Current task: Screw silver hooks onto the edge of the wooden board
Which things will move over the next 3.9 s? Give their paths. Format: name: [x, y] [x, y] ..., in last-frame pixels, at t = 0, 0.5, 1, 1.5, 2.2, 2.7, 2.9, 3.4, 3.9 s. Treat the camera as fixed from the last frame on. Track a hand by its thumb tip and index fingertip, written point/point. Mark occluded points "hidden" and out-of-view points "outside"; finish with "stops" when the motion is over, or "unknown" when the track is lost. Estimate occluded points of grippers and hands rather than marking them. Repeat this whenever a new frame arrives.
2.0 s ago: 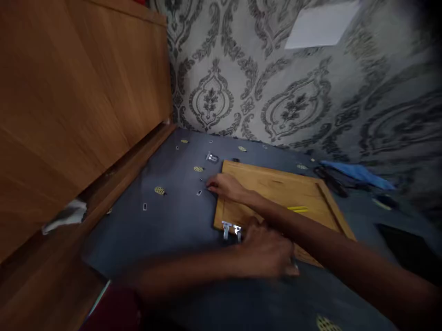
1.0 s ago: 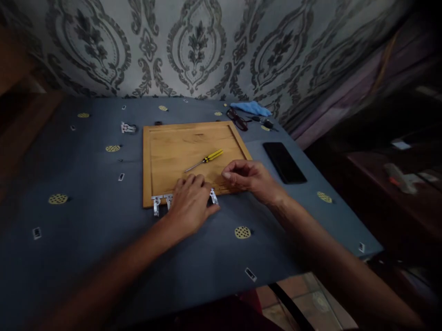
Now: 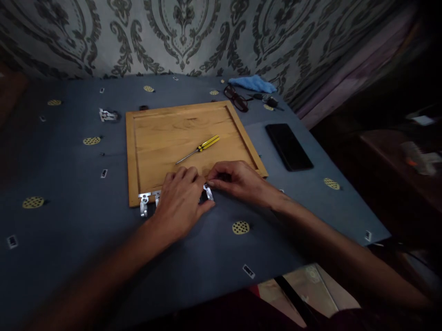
right hand: [207, 182]/[208, 184] [206, 182]/[207, 184] [205, 184]/[206, 187] [216, 182]/[210, 181] [214, 194]/[206, 191] [214, 198]/[207, 195] stops

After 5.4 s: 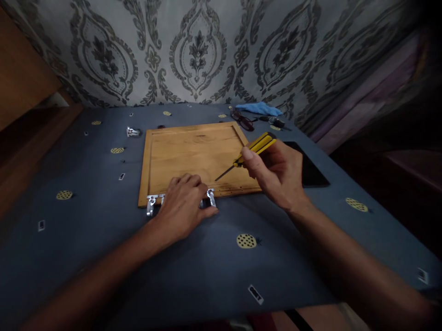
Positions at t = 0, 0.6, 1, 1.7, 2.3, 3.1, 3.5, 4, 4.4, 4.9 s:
yellow and black screwdriver: [245, 157] [241, 166] [238, 168] [212, 162] [220, 161] [219, 163] stops
right hand: [239, 150]/[243, 160] [237, 161]/[239, 171] [229, 164]/[240, 175] [201, 165]/[201, 157] [209, 171]/[217, 164] [214, 165]/[210, 159] [214, 168]/[218, 159] [214, 168]/[220, 164] stops

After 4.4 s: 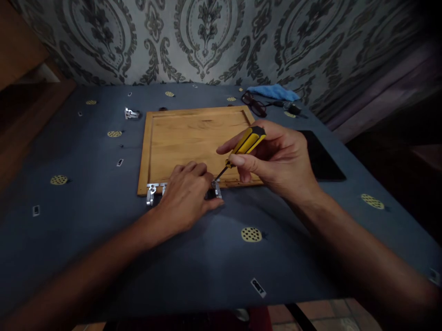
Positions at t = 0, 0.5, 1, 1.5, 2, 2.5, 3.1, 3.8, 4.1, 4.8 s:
yellow and black screwdriver: [239, 153] [239, 151] [241, 149] [236, 143] [235, 145] [236, 146] [233, 147] [231, 150] [235, 152] [237, 151]
right hand: [223, 159]/[234, 155] [225, 156]/[235, 151] [227, 153]/[236, 150] [227, 147]/[231, 147] [223, 149]/[237, 150] [223, 151]/[236, 150] [223, 155]/[231, 148] [225, 156]/[217, 142] [220, 163]/[231, 154] [228, 156]/[221, 141]

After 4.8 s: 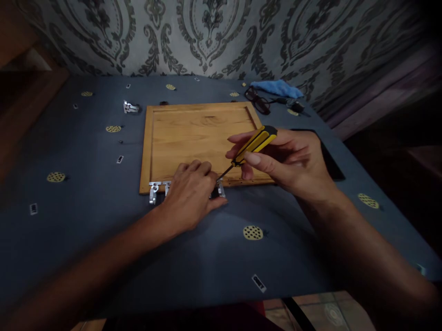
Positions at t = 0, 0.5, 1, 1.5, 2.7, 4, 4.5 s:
yellow and black screwdriver: [247, 152] [245, 152] [244, 151] [245, 149] [255, 145] [263, 142] [258, 148]
right hand: [238, 157]/[230, 141] [237, 158]/[230, 145] [230, 164]/[235, 152] [233, 158]/[236, 151] [243, 144]/[251, 148] [252, 141]/[260, 144] [245, 153]/[260, 149]

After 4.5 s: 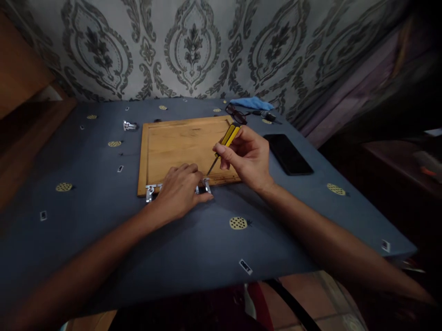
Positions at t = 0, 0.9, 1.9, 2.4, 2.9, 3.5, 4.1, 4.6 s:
yellow and black screwdriver: [224, 147] [219, 153] [221, 150] [217, 152] [217, 153] [225, 148] [220, 154] [217, 153]
right hand: [213, 150]/[228, 149] [206, 161]/[222, 154] [209, 152]/[220, 151] [204, 160]/[213, 152] [202, 160]/[220, 156] [210, 150]/[231, 151] [205, 159]/[221, 155] [208, 159]/[212, 156]

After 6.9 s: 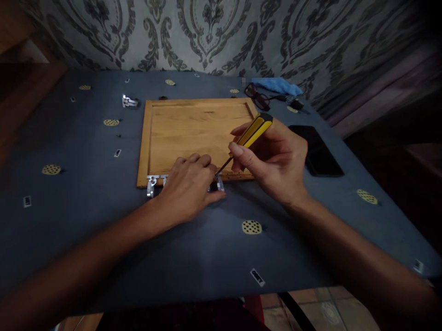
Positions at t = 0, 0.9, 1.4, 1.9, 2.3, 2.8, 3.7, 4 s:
yellow and black screwdriver: [244, 143] [248, 146] [251, 144] [245, 146] [240, 145] [279, 129] [244, 148] [245, 146]
right hand: [222, 153]/[231, 143] [224, 153]/[246, 153] [225, 152]/[247, 152] [220, 159]/[243, 155] [229, 157]/[228, 151] [248, 133]/[269, 138] [221, 162]/[240, 156] [228, 157]/[227, 145]

